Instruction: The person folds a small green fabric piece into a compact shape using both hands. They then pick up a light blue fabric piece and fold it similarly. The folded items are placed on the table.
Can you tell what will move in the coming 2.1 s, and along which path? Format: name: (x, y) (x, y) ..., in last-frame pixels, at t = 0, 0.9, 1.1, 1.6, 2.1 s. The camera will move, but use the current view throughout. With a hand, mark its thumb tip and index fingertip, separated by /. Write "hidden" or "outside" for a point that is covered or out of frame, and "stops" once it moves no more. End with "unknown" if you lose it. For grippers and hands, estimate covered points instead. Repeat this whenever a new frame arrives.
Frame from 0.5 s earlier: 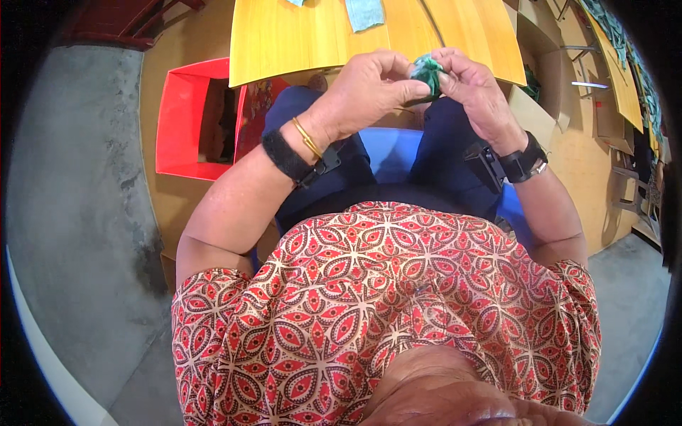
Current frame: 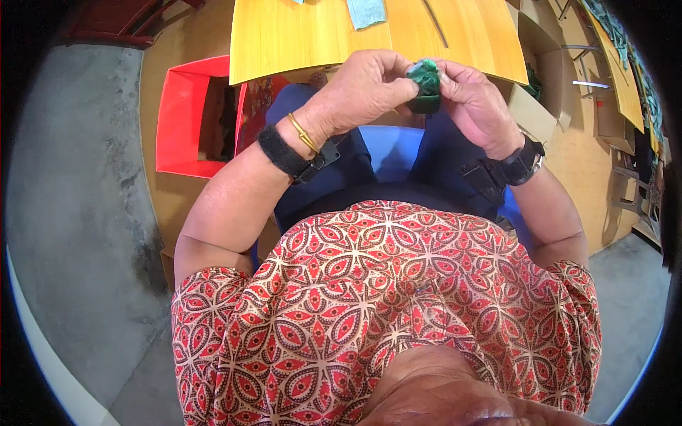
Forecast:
small green fabric piece: (424, 85) (439, 90) (445, 113) (425, 76) (412, 68)
left hand: (415, 87)/(416, 83) (429, 99)/(442, 99) (446, 140)/(451, 140) (411, 63)/(439, 84) (413, 73)/(423, 81)
right hand: (438, 72)/(417, 70) (438, 79)/(432, 75) (434, 86)/(429, 83) (442, 71)/(438, 63) (468, 48)/(455, 38)

